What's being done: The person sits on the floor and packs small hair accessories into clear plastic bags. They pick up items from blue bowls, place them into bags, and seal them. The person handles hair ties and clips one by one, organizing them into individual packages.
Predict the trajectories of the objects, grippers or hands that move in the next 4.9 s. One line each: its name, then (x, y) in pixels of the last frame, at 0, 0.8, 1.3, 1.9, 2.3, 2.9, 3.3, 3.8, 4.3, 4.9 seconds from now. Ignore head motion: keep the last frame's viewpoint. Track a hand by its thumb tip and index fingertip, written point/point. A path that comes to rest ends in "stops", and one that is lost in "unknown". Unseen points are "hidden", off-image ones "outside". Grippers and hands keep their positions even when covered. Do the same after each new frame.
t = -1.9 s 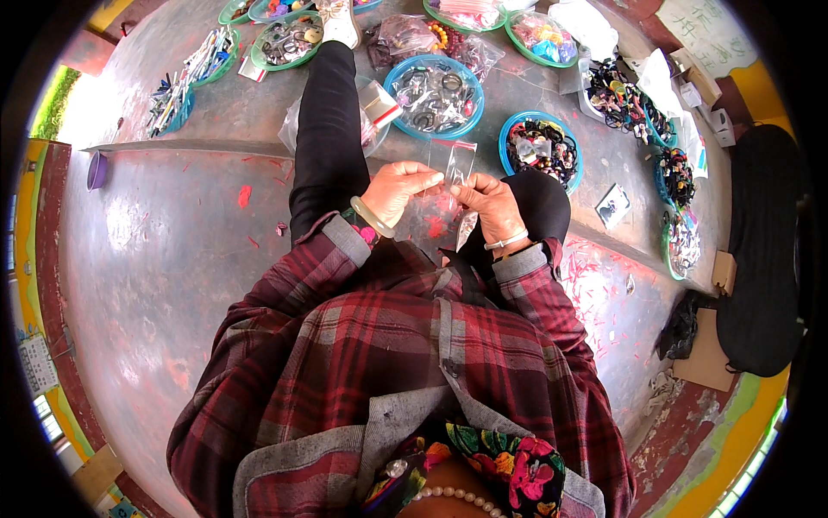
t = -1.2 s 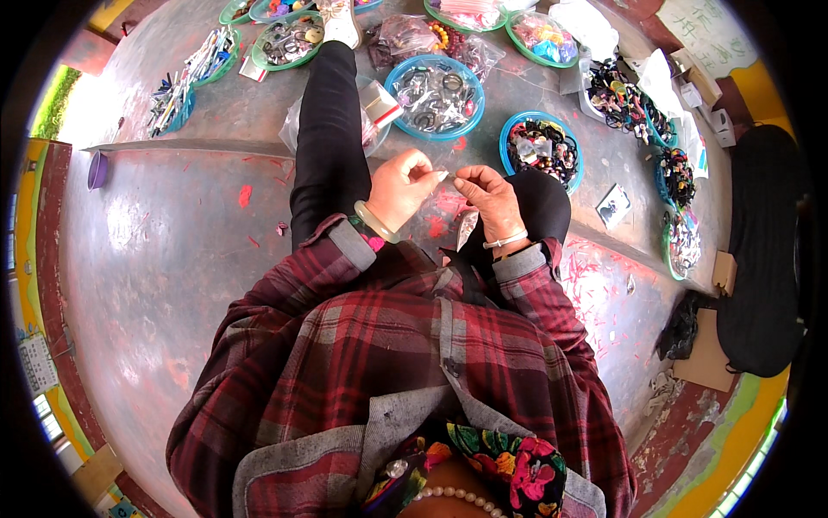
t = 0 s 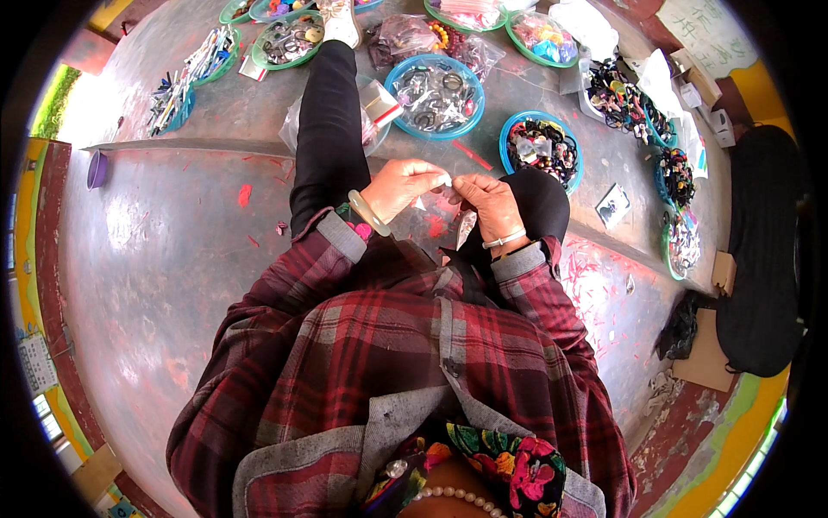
small clear zip bag with red strip: (459, 167) (459, 167) (455, 166) (449, 171) (443, 185) (446, 189) (447, 192) (445, 187) (436, 185) (435, 192)
left hand: (440, 176)/(444, 176) (442, 175)/(449, 176) (442, 182)/(447, 179) (436, 183)/(438, 177) (438, 190)/(441, 179) (426, 174)/(434, 173) (432, 175)/(447, 176) (432, 175)/(450, 172) (419, 166)/(436, 162) (441, 196)/(447, 180)
right hand: (459, 180)/(451, 184) (452, 195)/(455, 196) (450, 194)/(450, 190) (461, 187)/(465, 165) (452, 195)/(451, 186) (466, 179)/(458, 176) (467, 185)/(453, 188) (470, 182)/(455, 188) (465, 189)/(452, 177) (447, 204)/(449, 193)

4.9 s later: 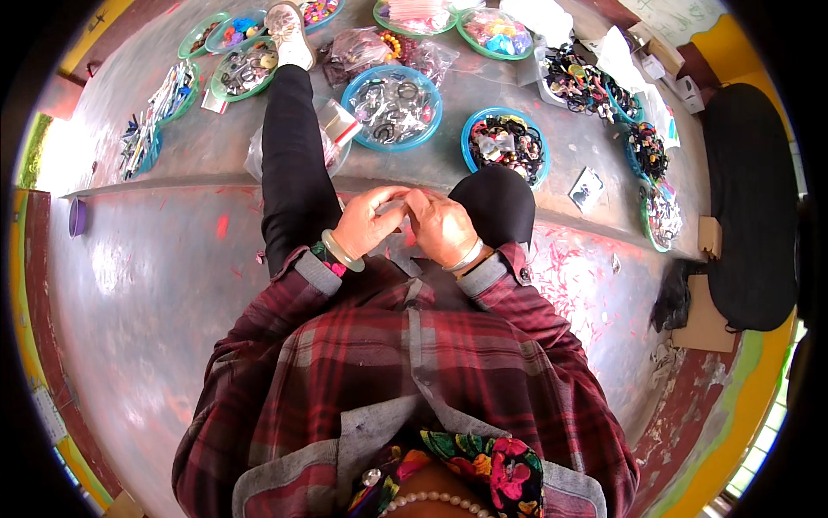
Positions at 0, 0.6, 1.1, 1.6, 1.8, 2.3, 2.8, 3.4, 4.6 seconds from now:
small clear zip bag with red strip: (400, 205) (379, 194) (378, 196) (380, 197) (385, 199) (381, 201) (394, 216) (366, 215) hidden
black hair tie with gray bow: (502, 142) (502, 142) (495, 144) (535, 148) (546, 146) (435, 171) (424, 183) (424, 161) (421, 194)
small white cardboard tag: (489, 146) (489, 146) (489, 146) (534, 146) (546, 140) (429, 170) (417, 195) (382, 170) (392, 197)
left hand: (405, 208)/(410, 192) (386, 196)/(394, 193) (374, 200)/(376, 194) (375, 201)/(378, 195) (379, 202)/(383, 196) (381, 200)/(393, 190) (391, 207)/(406, 199) (359, 180)/(374, 176) (377, 214)/(384, 196)
right hand: (413, 215)/(413, 204) (412, 216)/(395, 181) (502, 145)/(499, 142) (534, 144)/(532, 139) (544, 141)/(538, 135) (437, 163)/(422, 157) (420, 174)/(413, 170) (447, 150)/(443, 149) (420, 207)/(406, 191)

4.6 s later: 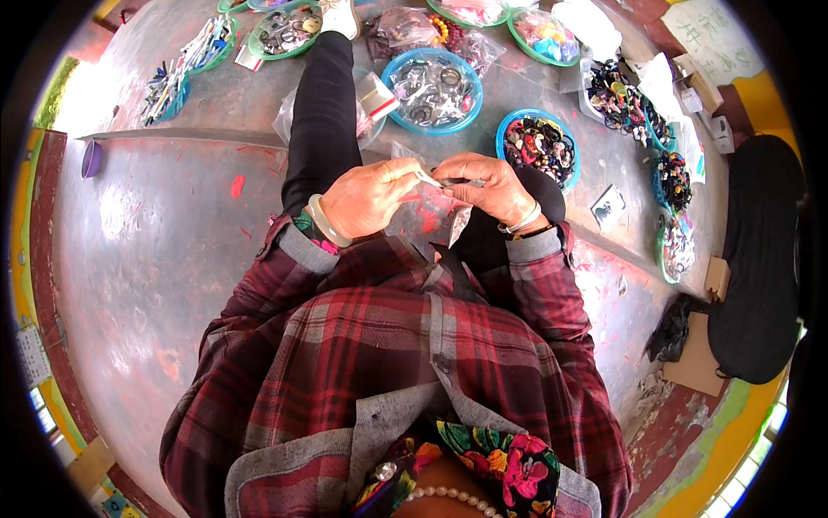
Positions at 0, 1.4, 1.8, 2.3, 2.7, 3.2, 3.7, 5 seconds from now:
black hair tie with gray bow: (454, 181) (449, 195) (452, 196) (472, 173) hidden hidden hidden (433, 213)
small white cardboard tag: (428, 179) (428, 190) (428, 189) (443, 162) (432, 159) (426, 163) (425, 166) (430, 180)
left hand: (407, 193)/(417, 177) (406, 196)/(419, 191) (403, 188)/(417, 187) (397, 158)/(415, 169) (432, 172)/(434, 159) (425, 174)/(431, 161) (420, 177)/(432, 162) (423, 195)/(424, 201)
right hand: (451, 194)/(440, 176) (449, 200)/(432, 186) (446, 197)/(433, 186) (458, 169)/(456, 161) (450, 171)/(447, 164) (440, 180)/(437, 170) (432, 190)/(439, 185) (436, 191)/(436, 189)

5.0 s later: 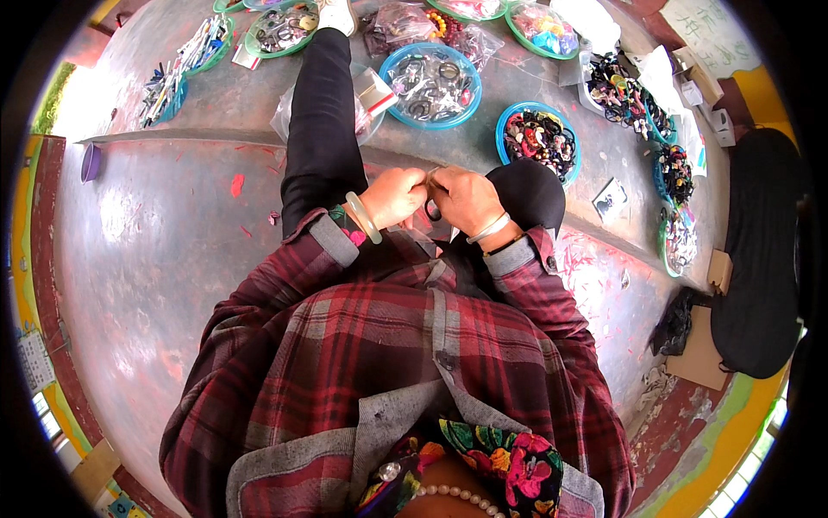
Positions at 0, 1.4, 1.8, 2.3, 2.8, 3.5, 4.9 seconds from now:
small clear zip bag with red strip: hidden (410, 242) (420, 207) (409, 193) (407, 209) hidden (416, 192)
black hair tie with gray bow: (433, 207) (441, 232) (452, 181) (437, 153) (448, 160) (430, 173) (451, 173)
small white cardboard tag: (430, 175) (435, 189) (439, 154) (421, 143) (427, 148) (414, 173) (439, 218)
left hand: (423, 189)/(424, 195) (431, 201)/(436, 210) (422, 174)/(435, 173) (414, 159)/(423, 160) (416, 166)/(408, 169) (403, 177)/(395, 183) (433, 167)/(435, 170)
right hand: (436, 186)/(436, 184) (448, 186)/(448, 195) (474, 148)/(465, 151) (438, 177)/(438, 153) (446, 165)/(448, 156) (450, 180)/(439, 162) (469, 152)/(458, 151)

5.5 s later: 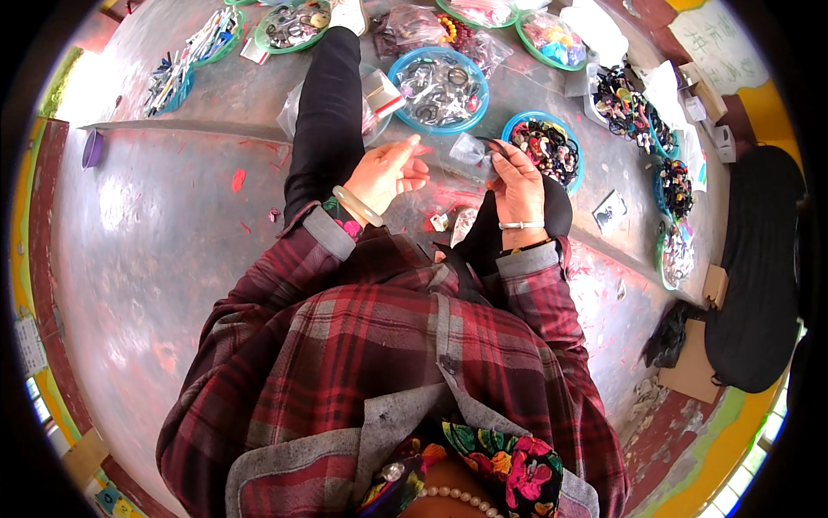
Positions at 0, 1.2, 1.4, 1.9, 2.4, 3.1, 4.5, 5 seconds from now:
small clear zip bag with red strip: (418, 162) (414, 162) (419, 176) (428, 182) (428, 187) (431, 191) (436, 198) (436, 201)
black hair tie with gray bow: (476, 152) (436, 210) (433, 212) (436, 201) (435, 194) (438, 176) (440, 189) (443, 193)
left hand: (414, 140)/(424, 153) (415, 162)/(417, 162) (424, 178)/(424, 175) (425, 183)/(423, 179) (421, 185)/(424, 179) (420, 187)/(415, 185) (424, 189)/(433, 182) (430, 190)/(441, 188)
right hand: (497, 155)/(495, 141) (449, 203)/(439, 166) (445, 206)/(432, 169) (446, 199)/(435, 187) (443, 201)/(434, 189) (460, 185)/(455, 170) (457, 193)/(448, 187) (454, 194)/(449, 179)

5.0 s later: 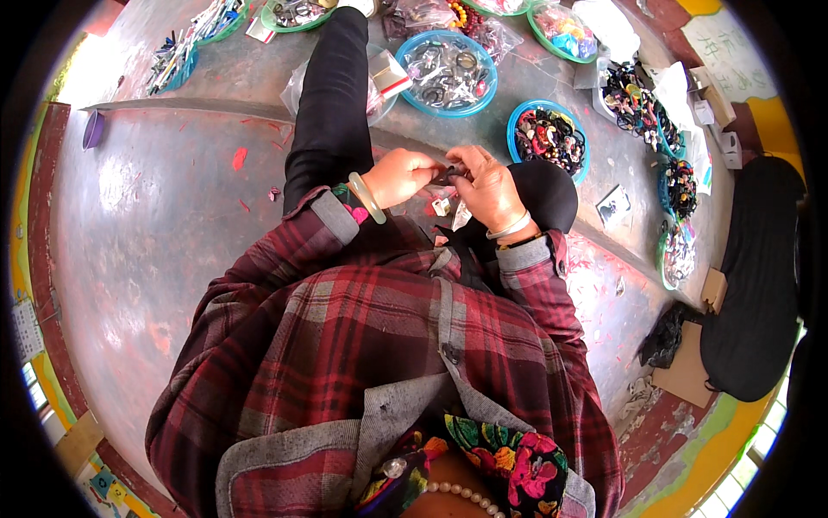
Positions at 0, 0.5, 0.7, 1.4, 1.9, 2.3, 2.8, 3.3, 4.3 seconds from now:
left hand: (434, 172)/(445, 170) (436, 166)/(449, 168) (436, 164)/(451, 168) (429, 156)/(443, 160) (434, 158)/(448, 165) (437, 158)/(449, 166) (441, 164)/(455, 167) (439, 158)/(454, 165) (429, 144)/(447, 144)

